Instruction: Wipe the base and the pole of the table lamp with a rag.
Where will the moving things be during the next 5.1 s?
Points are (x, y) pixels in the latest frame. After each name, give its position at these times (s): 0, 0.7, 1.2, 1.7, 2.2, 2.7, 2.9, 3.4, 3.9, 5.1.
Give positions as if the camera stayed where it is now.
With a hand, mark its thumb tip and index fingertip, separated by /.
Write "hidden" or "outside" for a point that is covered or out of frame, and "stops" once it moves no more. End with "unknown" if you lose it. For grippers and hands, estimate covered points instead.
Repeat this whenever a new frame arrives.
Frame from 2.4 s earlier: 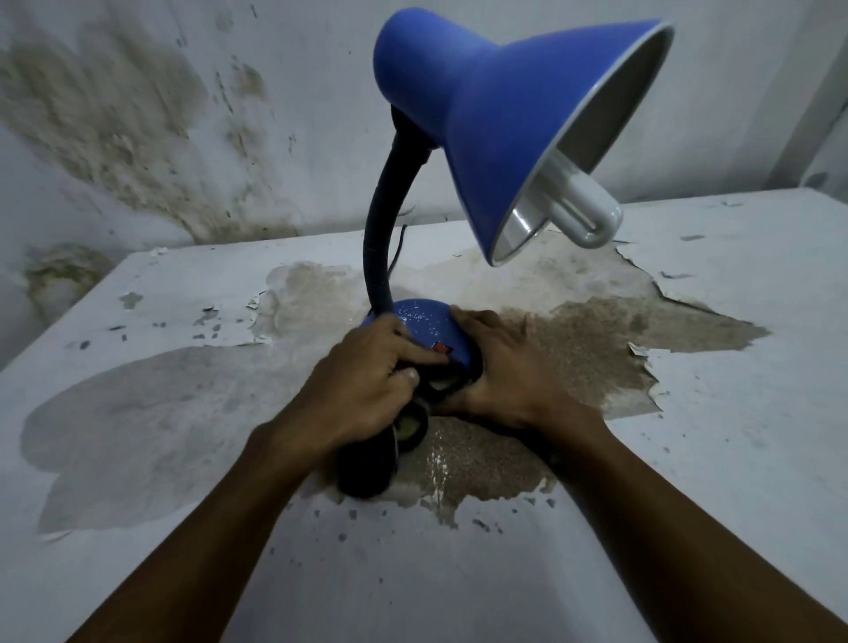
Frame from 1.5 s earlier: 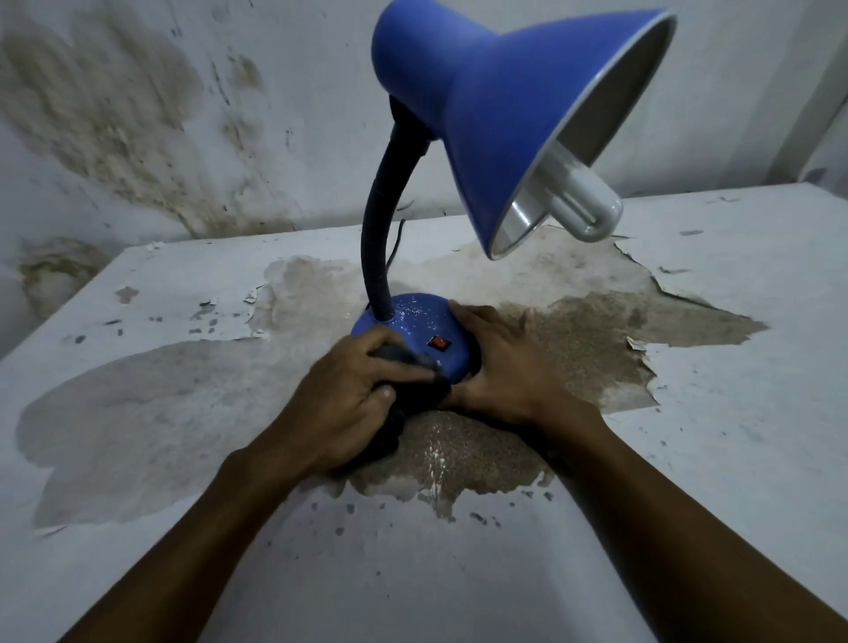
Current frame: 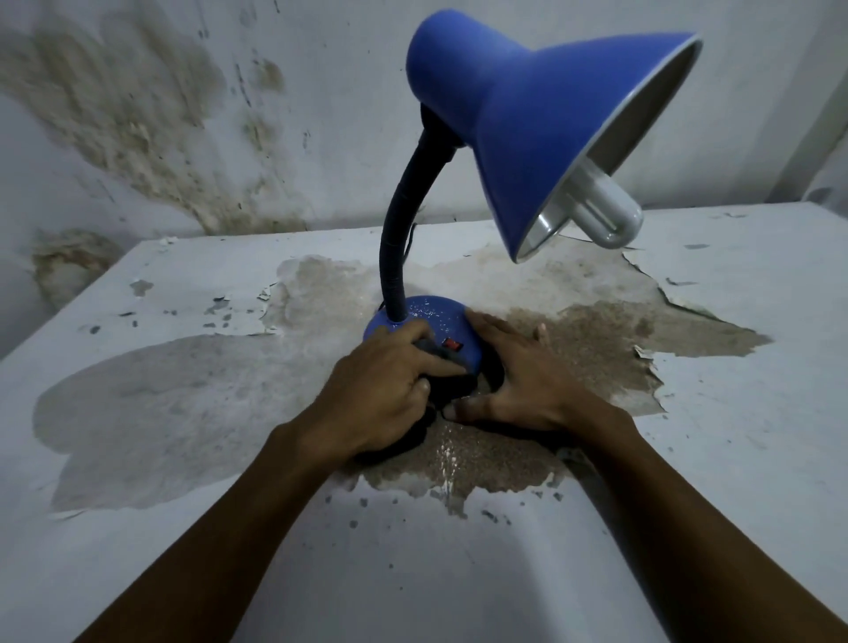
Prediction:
blue desk lamp: (432, 330) (430, 330) (428, 333) (425, 331) (419, 339) (410, 335) (406, 334) (398, 357) (403, 360) (417, 365)
dark rag: (429, 391) (432, 381) (420, 367) (414, 364) (336, 344) (359, 387) (335, 413) (338, 399) (376, 485) (288, 468)
left hand: (422, 373)/(474, 352) (422, 383)/(464, 373) (415, 395)/(443, 395) (413, 404)/(432, 391) (323, 304)/(325, 284) (352, 366)/(352, 367) (369, 378)/(379, 375) (340, 352)/(342, 343) (382, 414)/(404, 405) (405, 415)/(412, 413)
right hand: (447, 405)/(465, 300) (452, 417)/(467, 302) (456, 411)/(465, 303) (463, 407)/(467, 301) (418, 374)/(444, 293) (404, 377)/(441, 298) (403, 378)/(439, 298) (407, 399)/(439, 325) (421, 394)/(443, 350) (444, 393)/(455, 336)

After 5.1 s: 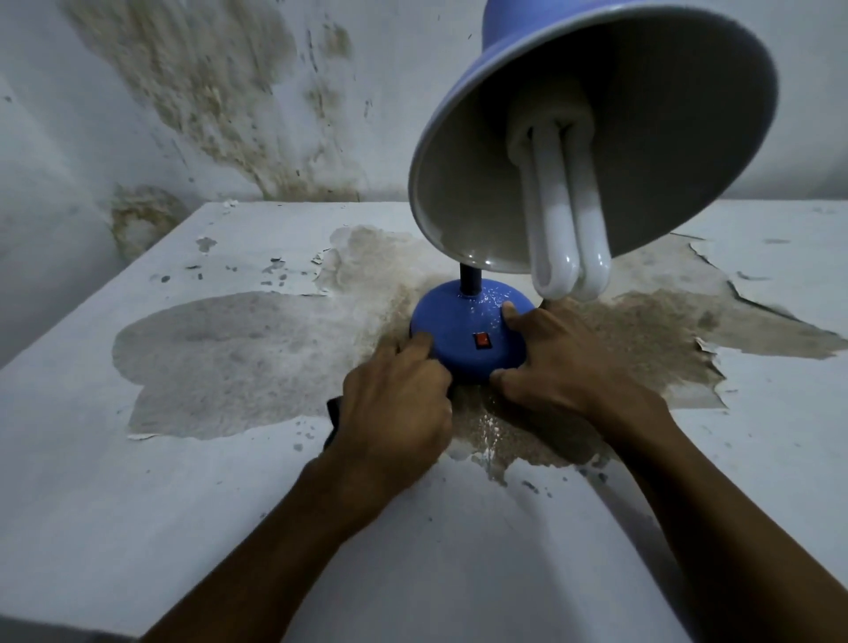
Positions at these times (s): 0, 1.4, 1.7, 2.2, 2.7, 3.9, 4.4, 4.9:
blue desk lamp: (470, 330) (484, 330) (491, 319) (501, 290) (501, 290) (523, 332) (532, 334) (537, 344)
dark rag: (337, 418) (419, 326) (427, 385) (420, 354) (391, 361) (453, 329) (455, 335) (474, 322)
left hand: (451, 380)/(457, 380) (419, 283)/(423, 287) (442, 326)/(474, 325) (398, 298)/(432, 293) (400, 311)/(410, 300) (452, 342)/(483, 311) (464, 363)/(486, 320) (477, 325)/(497, 293)
right hand: (490, 365)/(504, 311) (488, 374)/(502, 314) (498, 376)/(504, 318) (427, 325)/(425, 307) (395, 281)/(394, 304) (459, 358)/(504, 293) (463, 368)/(505, 296) (467, 383)/(509, 294)

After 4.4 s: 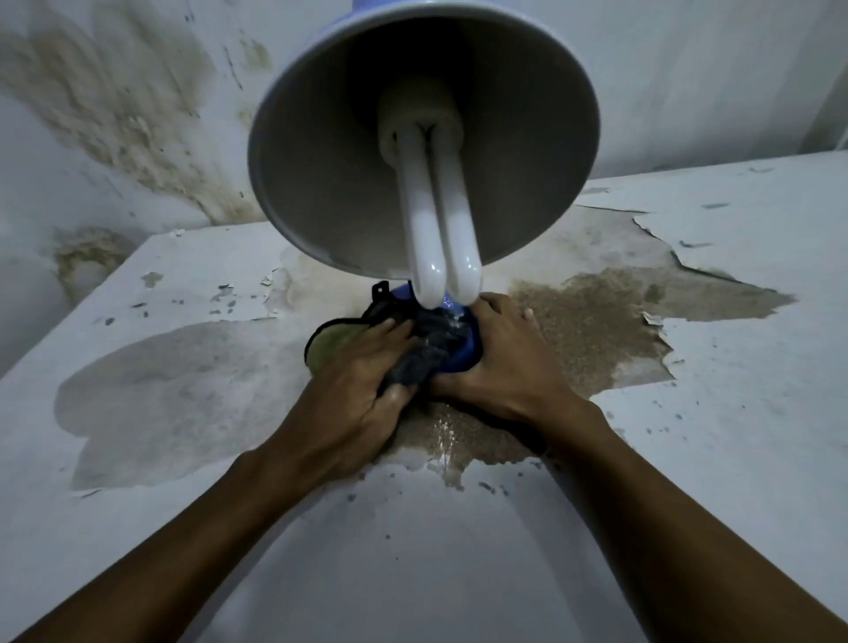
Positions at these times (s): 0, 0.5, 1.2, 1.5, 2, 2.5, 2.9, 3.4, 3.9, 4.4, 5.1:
blue desk lamp: (453, 337) (460, 345) (464, 342) (476, 340) (490, 346) (481, 351) (480, 337) (459, 330) (403, 338) (403, 338) (442, 321)
dark rag: (400, 342) (419, 326) (410, 331) (413, 337) (432, 328) (412, 351) (437, 323) (462, 322) (484, 329) (583, 339) (522, 299)
left hand: (412, 369)/(430, 323) (421, 329)/(439, 293) (412, 343)/(433, 288) (404, 358)/(433, 303) (441, 353)/(456, 303) (424, 339)/(434, 338) (453, 347)/(458, 305) (480, 340)/(487, 299) (494, 349)/(506, 311) (548, 283)/(560, 290) (500, 360)/(397, 291)
right hand: (411, 374)/(452, 295) (419, 389)/(457, 292) (431, 392)/(463, 291) (433, 390)/(466, 287) (433, 391)/(465, 291) (432, 392)/(465, 289) (436, 385)/(460, 297) (455, 384)/(473, 287) (503, 353)/(513, 266) (659, 242)/(537, 280) (506, 232)/(516, 225)

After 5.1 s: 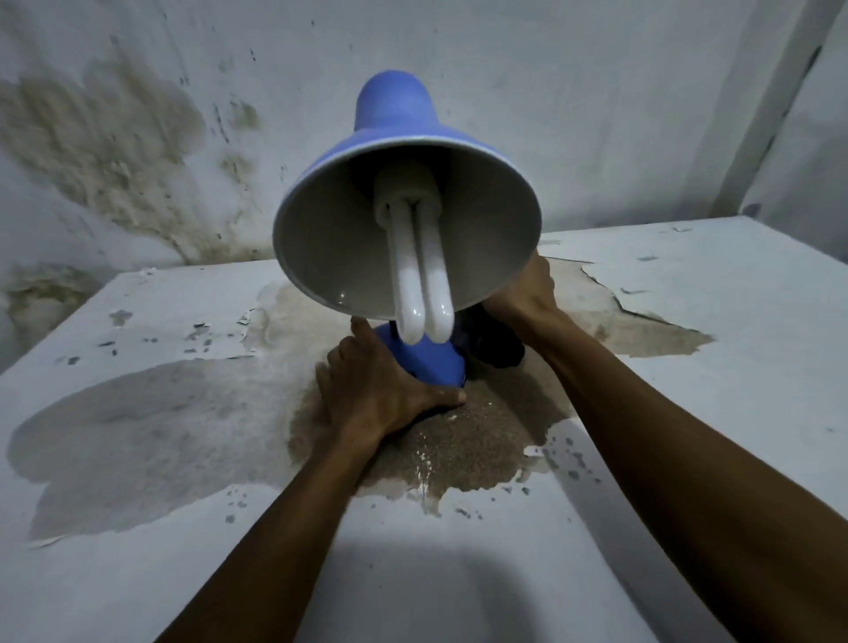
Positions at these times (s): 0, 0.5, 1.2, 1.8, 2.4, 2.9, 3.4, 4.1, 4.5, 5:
blue desk lamp: (423, 358) (427, 366) (414, 368) (398, 363) (412, 368) (413, 367) (410, 373) (395, 374) (391, 376) (382, 376)
dark rag: (490, 338) (451, 326) (454, 353) (447, 379) (474, 386) (460, 344) (501, 373) (444, 439) (455, 424) (443, 417)
left hand: (472, 394)/(376, 330) (442, 427)/(388, 303) (442, 426)/(400, 314) (438, 425)/(407, 330) (440, 423)/(404, 324) (446, 425)/(402, 322) (455, 424)/(381, 332) (428, 418)/(374, 329) (416, 429)/(366, 319) (413, 431)/(364, 321)
right hand: (475, 279)/(484, 274) (467, 339)/(460, 326) (456, 340)/(439, 327) (461, 391)/(422, 365) (493, 384)/(460, 372) (473, 341)/(453, 335) (500, 351)/(489, 342) (456, 419)/(444, 423) (473, 391)/(468, 392) (465, 387)/(454, 389)

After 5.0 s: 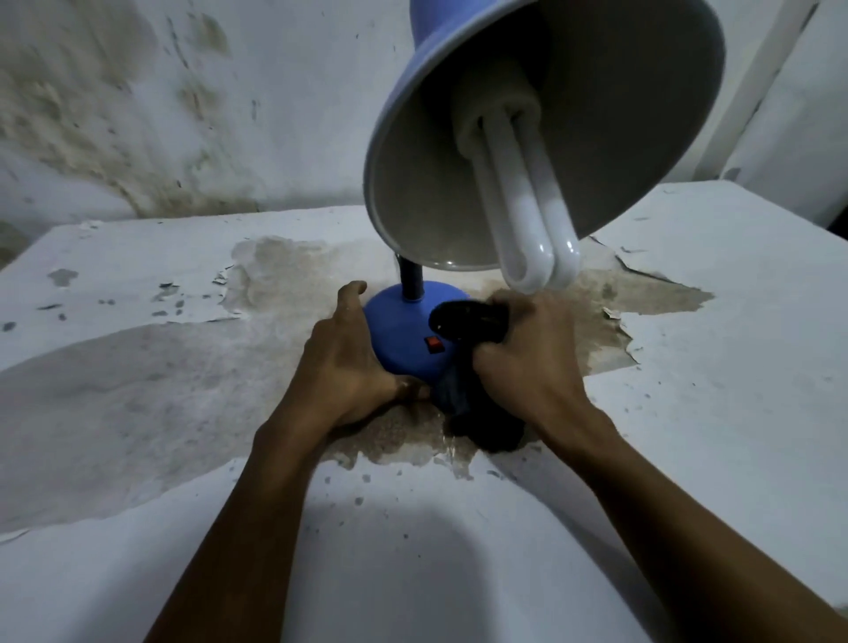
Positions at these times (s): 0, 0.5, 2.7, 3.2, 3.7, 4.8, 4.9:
dark rag: (468, 378) (452, 293) (471, 312) (473, 315) (475, 318) (478, 318) (468, 322)
left hand: (433, 393)/(370, 277) (455, 395)/(402, 291) (431, 383)/(340, 275) (430, 380)/(340, 278) (436, 381)/(357, 286) stops
right hand: (490, 345)/(480, 347) (461, 306)/(474, 298) (477, 318)/(449, 309) unknown

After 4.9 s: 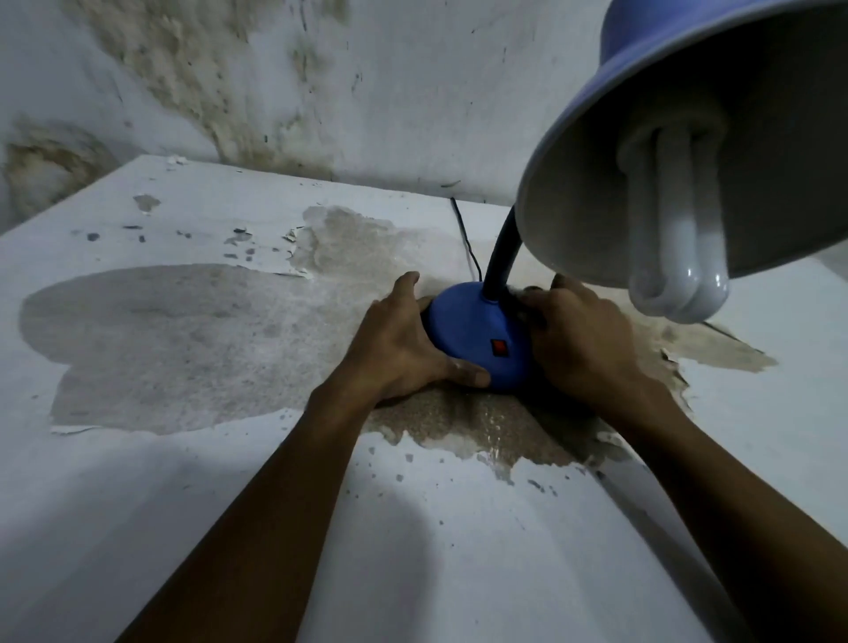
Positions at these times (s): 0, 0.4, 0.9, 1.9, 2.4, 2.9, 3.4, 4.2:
blue desk lamp: (481, 335) (479, 336) (478, 336) (486, 329) (528, 312) (496, 335) (509, 338) (524, 334)
dark rag: (529, 331) (525, 326) (527, 335) (557, 433) (451, 363) (453, 294) (450, 346) (458, 370)
left hand: (491, 381)/(420, 268) (489, 381)/(422, 267) (489, 383)/(423, 268) (493, 387)/(428, 272) (472, 345)/(468, 307) (459, 261)/(455, 263) (490, 326)/(478, 301) (483, 345)/(491, 332)
right hand: (524, 305)/(509, 290) (522, 302)/(515, 297) (524, 312)/(506, 302) (538, 378)/(510, 359) (477, 307)/(441, 311) (480, 365)/(519, 312) (480, 372)/(525, 308) (481, 377)/(564, 279)

